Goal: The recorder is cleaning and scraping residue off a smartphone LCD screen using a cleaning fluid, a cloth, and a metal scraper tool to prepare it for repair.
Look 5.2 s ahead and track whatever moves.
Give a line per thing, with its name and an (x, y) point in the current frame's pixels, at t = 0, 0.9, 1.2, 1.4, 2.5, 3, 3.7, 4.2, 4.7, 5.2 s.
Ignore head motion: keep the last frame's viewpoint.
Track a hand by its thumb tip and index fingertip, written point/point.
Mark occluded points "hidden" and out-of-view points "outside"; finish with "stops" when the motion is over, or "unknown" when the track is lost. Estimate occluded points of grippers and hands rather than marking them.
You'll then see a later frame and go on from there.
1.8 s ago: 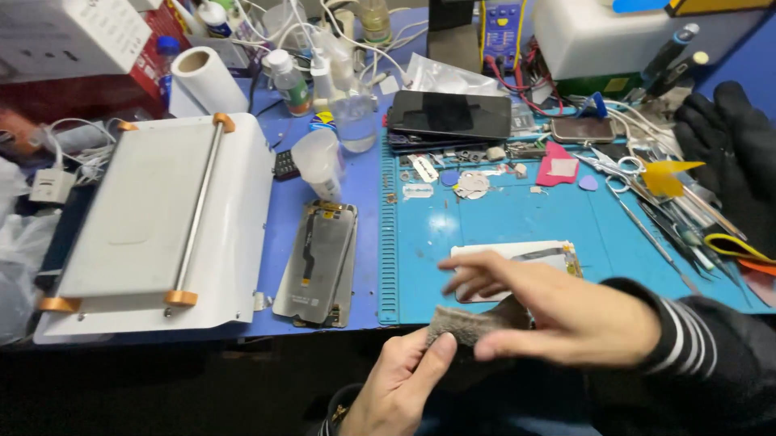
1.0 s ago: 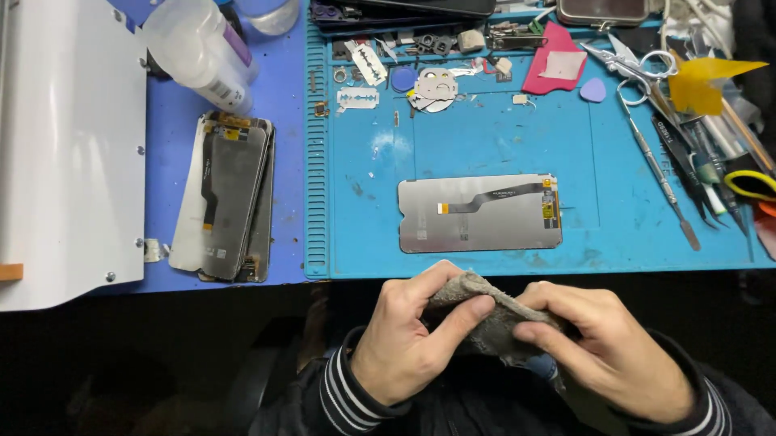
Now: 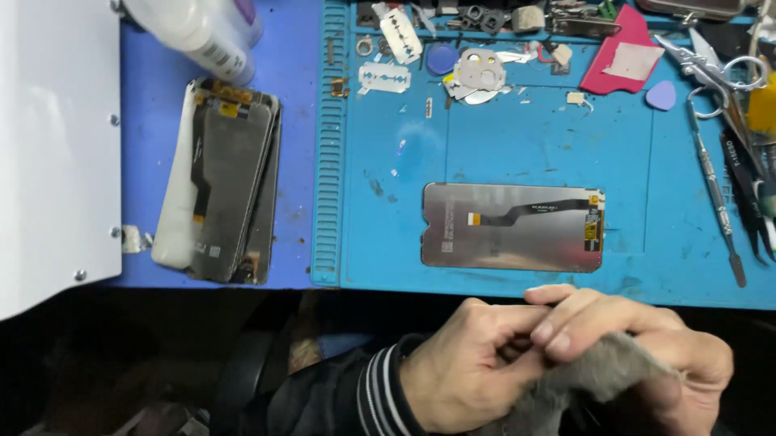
grey cleaning cloth: (594, 373) (614, 285) (653, 315) (656, 288) (488, 273) (512, 253) (505, 269) (499, 261) (487, 254) (480, 242)
left hand: (568, 347)/(567, 354) (536, 322)/(527, 345) (434, 297)/(445, 273) (454, 305)/(476, 288) (460, 290)/(470, 293) (460, 292)/(471, 292) (468, 294)/(470, 291) (471, 298)/(473, 296) (473, 303)/(473, 299) (472, 305)/(473, 300)
right hand: (672, 383)/(617, 379) (610, 290)/(594, 267) (645, 323)/(646, 310) (649, 304)/(649, 287) (546, 295)/(509, 283) (571, 287)/(528, 265) (565, 303)/(519, 277) (538, 277)/(500, 264) (528, 269)/(489, 257) (515, 252)/(480, 244)

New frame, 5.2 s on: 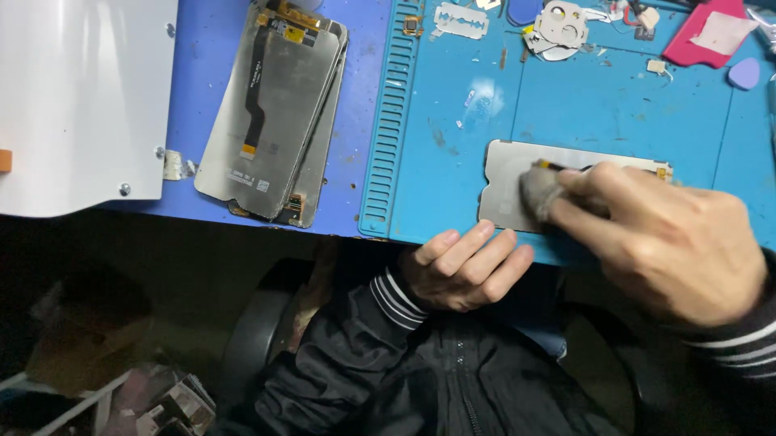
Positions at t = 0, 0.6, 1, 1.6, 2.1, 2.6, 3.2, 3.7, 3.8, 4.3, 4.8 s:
grey cleaning cloth: (541, 193) (518, 167) (498, 192) (497, 163) (525, 191) (585, 226) (554, 163) (524, 159) (503, 214) (529, 237) (546, 230)
left hand: (521, 257)/(526, 250) (520, 259)/(526, 251) (521, 263)/(521, 250) (518, 263)/(522, 252) (520, 262)/(524, 255) (513, 269)/(512, 249) (533, 260)/(514, 206) (520, 271)/(481, 229) (520, 269)/(481, 229) (516, 260)/(489, 219) (515, 259)/(490, 222)
right hand: (580, 206)/(540, 196) (568, 191)/(533, 188) (537, 216)/(510, 200) (542, 183)/(522, 187) (564, 218)/(534, 209) (638, 253)/(587, 243) (583, 200)/(553, 185) (557, 185)/(533, 184) (547, 223)/(519, 207) (577, 253)/(542, 226) (606, 241)/(564, 223)

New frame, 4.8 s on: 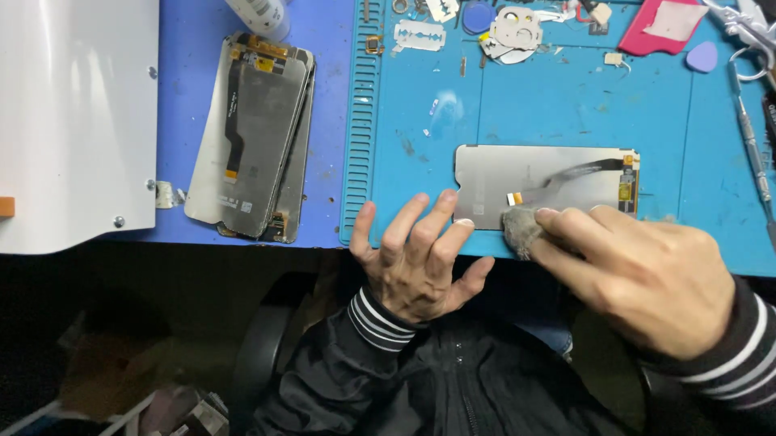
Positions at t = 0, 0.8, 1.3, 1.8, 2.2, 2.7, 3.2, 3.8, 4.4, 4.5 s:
grey cleaning cloth: (521, 229) (519, 175) (459, 169) (499, 171) (474, 176) (477, 239) (508, 240) (546, 249) (607, 252) (660, 252)
silver-backed phone LCD with flex cable: (547, 189) (546, 195) (542, 195) (542, 196) (546, 197) (546, 200) (554, 194) (571, 201) stops
left hand: (492, 259)/(465, 227) (491, 264)/(465, 231) (485, 263)/(456, 236) (483, 269)/(454, 238) (489, 281)/(447, 241) (478, 282)/(443, 236) (486, 283)/(466, 221) (494, 279)/(475, 233) (499, 282)/(479, 237) (499, 283)/(480, 237)
right hand: (578, 233)/(538, 220) (542, 194)/(522, 189) (492, 179)/(490, 193) (525, 182)/(504, 185) (514, 204)/(486, 196) (523, 254)/(494, 251) (562, 258)/(525, 246) (601, 266)/(564, 252) (663, 274)/(623, 260) (687, 271)/(647, 256)

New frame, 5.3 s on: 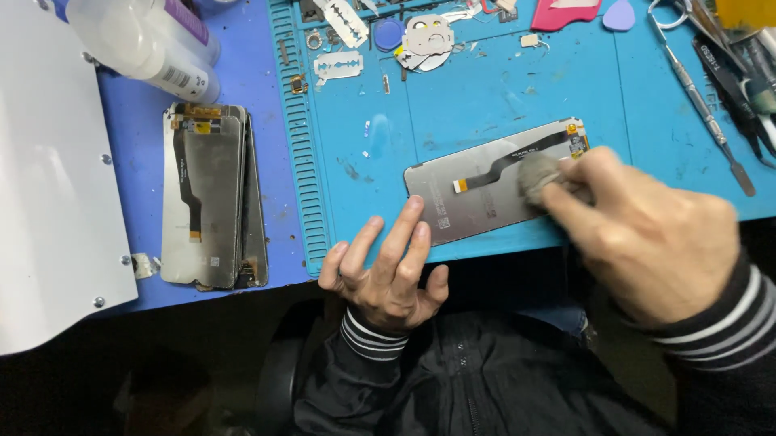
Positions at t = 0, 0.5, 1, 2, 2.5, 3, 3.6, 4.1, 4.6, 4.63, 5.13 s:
grey cleaning cloth: (540, 178) (502, 202) (519, 141) (547, 181) (518, 152) (420, 186) (427, 214) (453, 235) (596, 210) (580, 216) (750, 145)
left hand: (444, 272)/(424, 231) (440, 268)/(423, 232) (439, 269)/(421, 231) (436, 270)/(422, 232) (436, 271)/(422, 233) (436, 268)/(425, 228) (437, 274)/(413, 237) (439, 276)/(417, 238) (437, 284)/(414, 245) stops
right hand: (567, 187)/(541, 192) (550, 208)/(521, 212) (560, 145)/(532, 160) (595, 188)/(568, 194) (552, 177)/(532, 183) (462, 193)/(450, 193) (475, 213)/(456, 210) (506, 248)/(479, 235) (626, 237)/(585, 225) (611, 247)/(566, 235) (756, 170)/(746, 158)

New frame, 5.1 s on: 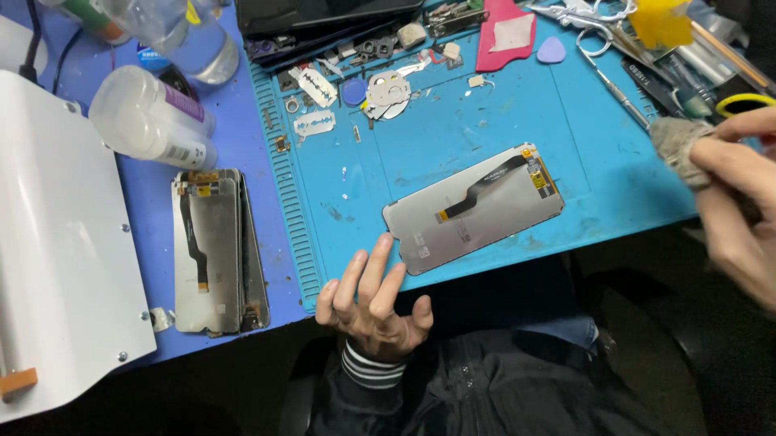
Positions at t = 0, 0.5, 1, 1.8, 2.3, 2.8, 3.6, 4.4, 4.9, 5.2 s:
grey cleaning cloth: (681, 148) outside outside outside hidden hidden hidden hidden hidden hidden
metal scraper tool: (623, 99) (623, 99) (628, 93) (646, 128) (462, 125) (452, 158) (450, 157) (441, 162) (452, 159) (451, 156)
silver-backed phone LCD with flex cable: (474, 210) (510, 198) (502, 210) (463, 218) (432, 221) (408, 225) stops
left hand: (425, 300)/(398, 273) (522, 230)/(479, 160) (521, 246)/(473, 162) (507, 278)/(489, 209) (453, 251)/(462, 225) (425, 237)/(441, 227) (429, 234)/(443, 244) stops
right hand: (703, 168)/(692, 158) outside (649, 114)/(679, 135) (604, 142)/(594, 138) (424, 144)/(445, 134) (427, 162)/(452, 165) (428, 155)/(449, 151) (415, 169)/(443, 161) (425, 163)/(441, 168) (428, 154)/(449, 149)

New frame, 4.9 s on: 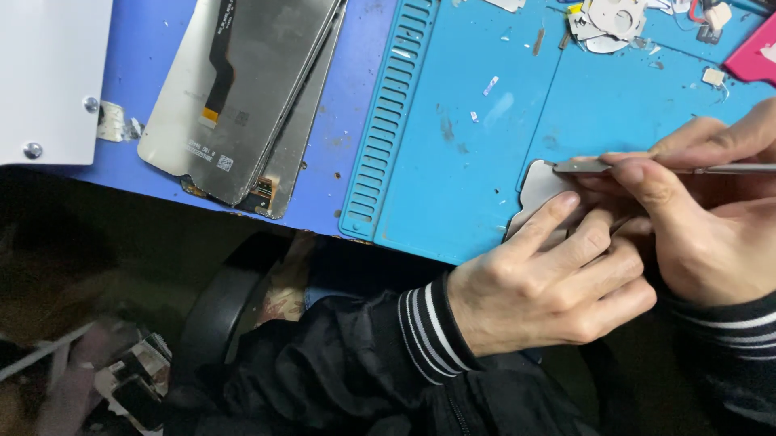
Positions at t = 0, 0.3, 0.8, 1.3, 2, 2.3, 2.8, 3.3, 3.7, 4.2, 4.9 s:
metal scraper tool: (679, 168) (687, 165) (689, 164) (688, 167) (689, 170) (692, 163) (691, 164) (685, 169) (686, 168) (696, 171) (749, 149)
silver-backed phone LCD with flex cable: (586, 217) (587, 219) (590, 222) (593, 222) (596, 223) (596, 221) (595, 221) (593, 221) (590, 222) (597, 228) (622, 245)
left hand: (624, 255)/(614, 272) (628, 255)/(619, 267) (634, 261)/(625, 272) (633, 258)/(619, 277) (633, 259)/(625, 272) (632, 259)/(620, 274) (632, 262)/(626, 269) (631, 261)/(621, 274) (627, 261)/(616, 273) (633, 270)/(624, 277) (603, 398)/(594, 380)
right hand: (619, 146)/(641, 166) (644, 140)/(680, 153) (632, 142)/(673, 162) (633, 142)/(694, 160) (617, 147)/(688, 159) (625, 145)/(692, 160) (619, 144)/(687, 157) (618, 148)/(684, 164) (613, 148)/(685, 166) (621, 145)/(697, 165) outside/(754, 137)

